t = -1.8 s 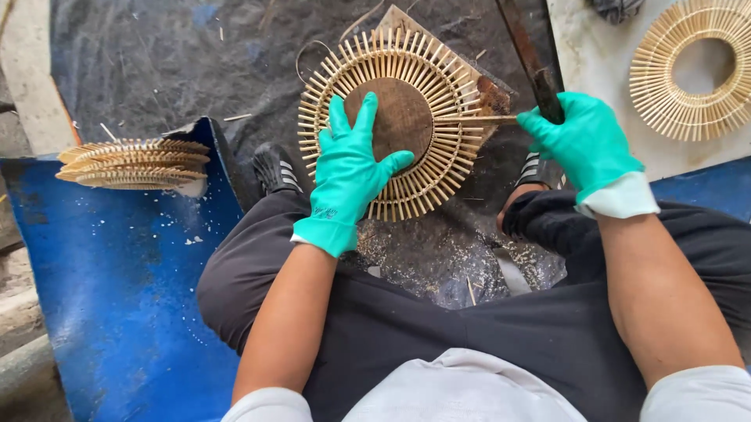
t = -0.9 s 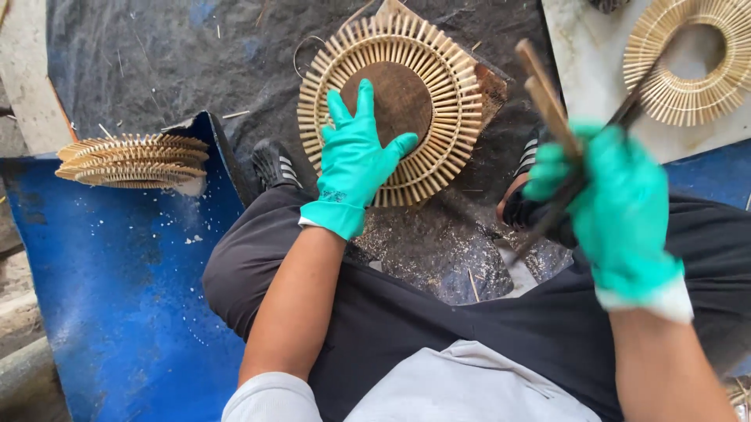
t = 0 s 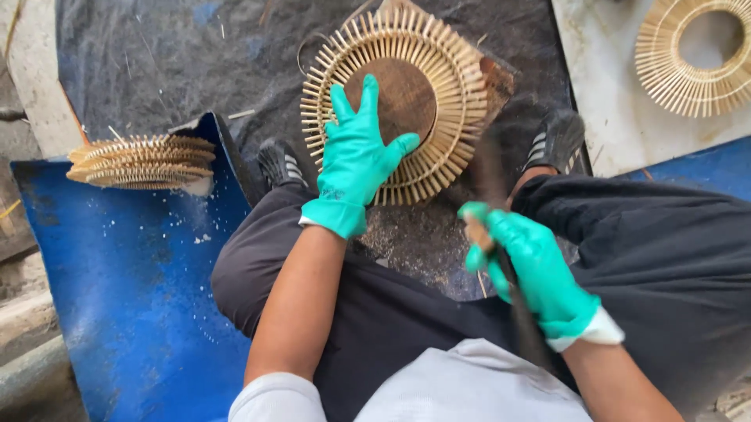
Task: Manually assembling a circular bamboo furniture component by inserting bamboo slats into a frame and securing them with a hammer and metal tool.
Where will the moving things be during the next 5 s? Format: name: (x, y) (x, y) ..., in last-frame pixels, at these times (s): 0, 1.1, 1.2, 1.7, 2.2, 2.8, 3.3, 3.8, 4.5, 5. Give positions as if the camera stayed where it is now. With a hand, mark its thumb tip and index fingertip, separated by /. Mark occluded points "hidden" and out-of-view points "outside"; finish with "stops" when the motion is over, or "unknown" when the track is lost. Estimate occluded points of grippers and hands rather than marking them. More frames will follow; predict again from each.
long dark flat metal bar: (507, 264) (587, 143) (616, 109) (567, 85) (560, 85) (573, 93) (557, 85) (574, 87) (621, 103) (585, 193)
flat bamboo stick: (479, 232) (498, 177) (517, 126) (489, 107) (483, 102) (488, 102) (481, 100) (492, 93) (536, 89) (433, 179)
left hand: (416, 144)/(366, 76) (393, 162)/(400, 97) (406, 148)/(379, 84) (409, 162)/(384, 82) (413, 151)/(370, 75) (399, 153)/(382, 85) (413, 150)/(378, 72) (402, 148)/(388, 82) (408, 148)/(381, 77) (409, 156)/(391, 80)
right hand: (505, 213)/(475, 206) (552, 157)/(546, 147) (575, 111)/(580, 112) (530, 91)/(557, 91) (527, 84)/(549, 89) (530, 93)/(553, 98) (519, 88)/(543, 94) (534, 82)/(554, 91) (600, 65)/(604, 73) (498, 171)/(489, 160)

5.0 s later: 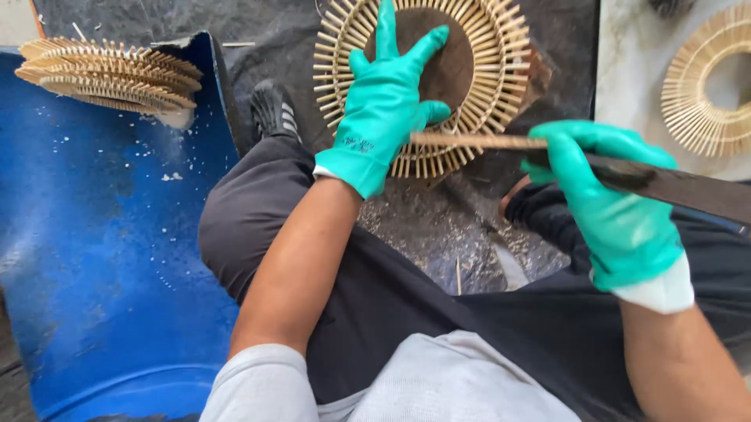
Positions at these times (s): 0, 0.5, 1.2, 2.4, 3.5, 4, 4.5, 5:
long dark flat metal bar: (645, 179) (632, 182) (682, 87) (660, 136) (620, 88) (605, 91) (656, 97) (656, 97)
flat bamboo stick: (481, 141) (479, 139) (572, 70) (510, 118) (527, 92) (519, 91) (508, 91) (518, 88)
left hand: (437, 120)/(444, 31) (433, 118)/(443, 36) (442, 115)/(438, 28) (428, 122)/(449, 39) (434, 124)/(449, 34) (437, 122)/(440, 43) (436, 123)/(440, 48) (422, 131)/(445, 68)
right hand: (557, 143)/(548, 131) (550, 141)/(543, 129) (628, 77)/(640, 84) (584, 106)/(590, 99) (572, 95)/(585, 106) (563, 95)/(574, 105) (584, 86)/(602, 77) (598, 83)/(612, 77)

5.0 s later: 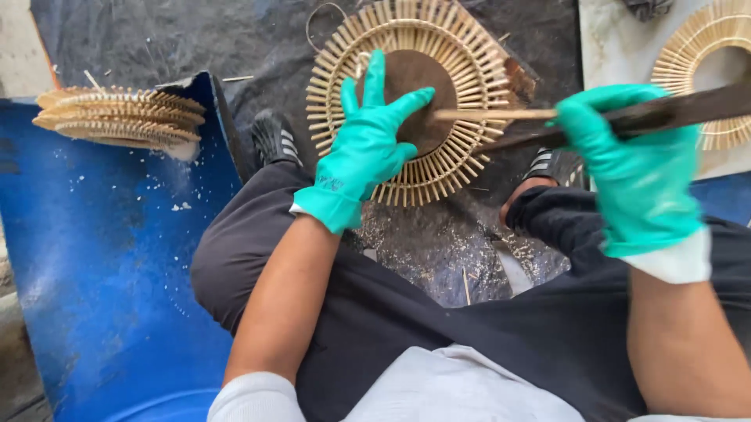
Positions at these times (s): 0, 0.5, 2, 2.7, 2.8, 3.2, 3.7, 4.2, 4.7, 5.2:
round spoked bamboo frame with wooden centre disc: (407, 101) (413, 100) (408, 101) (405, 104) (407, 103) (414, 106) (411, 107) (409, 108) (413, 114) (415, 116)
long dark flat metal bar: (628, 121) (597, 93) (628, 88) (598, 98) (616, 90) (599, 93) (610, 84) (585, 100) (583, 108) (589, 110)
flat bamboo stick: (495, 115) (510, 100) (531, 96) (502, 114) (517, 100) (507, 108) (517, 92) (502, 117) stops
left hand: (411, 153)/(429, 92) (420, 150)/(419, 72) (421, 150)/(412, 75) (404, 157)/(423, 95) (402, 147)/(423, 97) (424, 163)/(418, 81) (424, 159)/(403, 82) (419, 165)/(420, 88) (431, 166)/(420, 93) (422, 166)/(429, 101)
right hand: (570, 109)/(584, 102) (554, 99)/(563, 105) (579, 95)/(589, 105) (550, 112)/(567, 118) (567, 98)/(574, 106) (552, 104)/(564, 112) (561, 93)/(579, 104) (544, 114)/(566, 122) (543, 119)/(561, 127) (548, 125)/(566, 136)

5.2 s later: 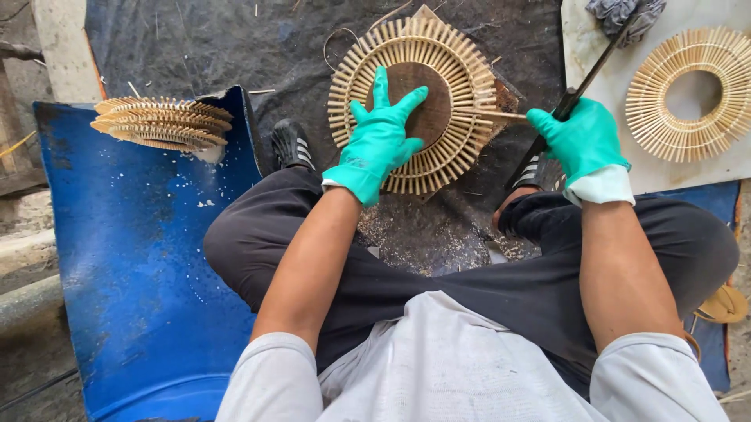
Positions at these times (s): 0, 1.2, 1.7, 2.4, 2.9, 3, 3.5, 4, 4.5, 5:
round spoked bamboo frame with wooden centre disc: (412, 105) (415, 111) (414, 104) (422, 105) (419, 102) (418, 101) (413, 125) (414, 128) (418, 132) (424, 123)
long dark flat metal bar: (568, 103) (562, 110) (601, 151) (619, 144) (616, 136) (607, 140) (584, 127) (560, 111) (548, 101) (498, 87)
flat bamboo stick: (494, 114) (492, 122) (464, 135) (477, 127) (485, 115) (464, 131) (501, 108) (516, 73) (519, 73) hidden
left hand: (418, 152)/(425, 92) (425, 149)/(421, 83) (422, 145)/(425, 82) (413, 146)/(425, 98) (419, 146)/(413, 95) (418, 147)/(415, 95) (393, 163)/(332, 125) (367, 151)/(332, 137) (335, 149)/(343, 149) (370, 115)/(345, 98)
right hand: (531, 116)/(549, 128) (526, 123)/(541, 132) (514, 136)/(523, 129) (530, 132)/(536, 126) (538, 122)/(543, 114) (517, 135)/(526, 125) (534, 116)/(541, 108) (569, 96)/(572, 96) (546, 81)/(553, 99) (499, 119)/(502, 114)

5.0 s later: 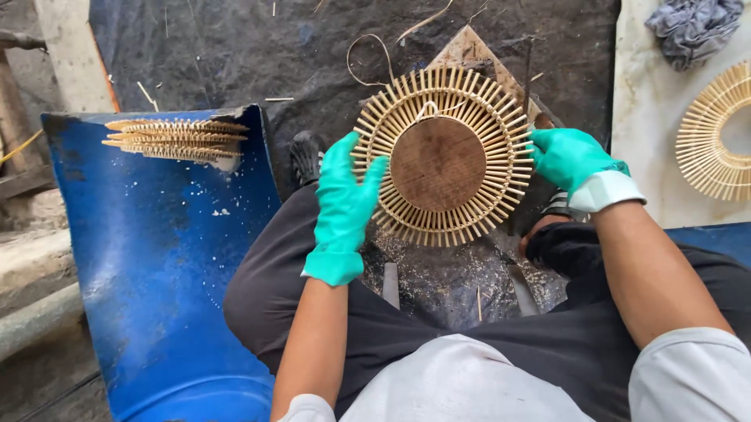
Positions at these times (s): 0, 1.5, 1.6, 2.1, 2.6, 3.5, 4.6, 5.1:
round spoked bamboo frame with wooden centre disc: (440, 159) (443, 156) (439, 152) (440, 158) (450, 153) (448, 145) (439, 150) (435, 148)
left hand: (383, 159)/(355, 134) (423, 166)/(382, 106) (421, 164)/(379, 104) (419, 166)/(374, 104) (427, 167)/(373, 110) (419, 162)/(371, 135) (410, 165)/(346, 120) (391, 145)/(338, 128)
right hand: (522, 153)/(525, 144) (479, 104)/(510, 104) (481, 98)/(510, 98) (514, 126)/(529, 153) (502, 117)/(524, 124) (531, 87)/(556, 114) (501, 135)/(536, 148) (488, 164)/(531, 155)

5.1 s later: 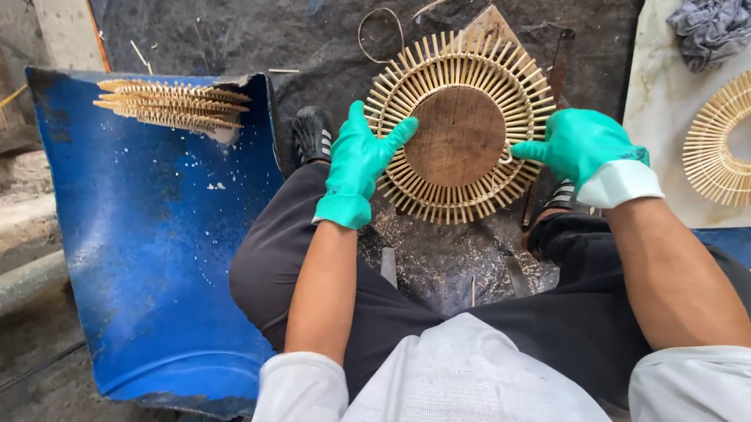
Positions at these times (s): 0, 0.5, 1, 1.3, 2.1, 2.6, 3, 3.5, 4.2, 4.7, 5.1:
round spoked bamboo frame with wooden centre disc: (459, 131) (462, 134) (616, 130) (622, 148) (444, 139) (440, 140) (439, 139) (435, 135) stops
long dark flat metal bar: (548, 123) (548, 123) hidden hidden (518, 127) (527, 118) (670, 153) (555, 269) (535, 256) (534, 247) (535, 247)
left hand: (415, 125)/(355, 102) (373, 106)/(387, 131) (624, 192)/(671, 149) (632, 177)/(639, 123) (461, 163)/(456, 93) (452, 190)/(463, 106) (465, 176)/(455, 93) (464, 174)/(456, 90) (454, 188)/(472, 100) (459, 177)/(471, 105) (457, 177)/(464, 94)
right hand: (514, 152)/(559, 147) (500, 120)/(530, 121) (655, 60)/(608, 54) (660, 57)/(624, 53) (506, 125)/(524, 124) (512, 122)/(531, 122) (651, 158)/(631, 153) (569, 241)/(534, 234) (543, 228)/(518, 225) (545, 221)/(518, 220) (551, 223)/(523, 220)

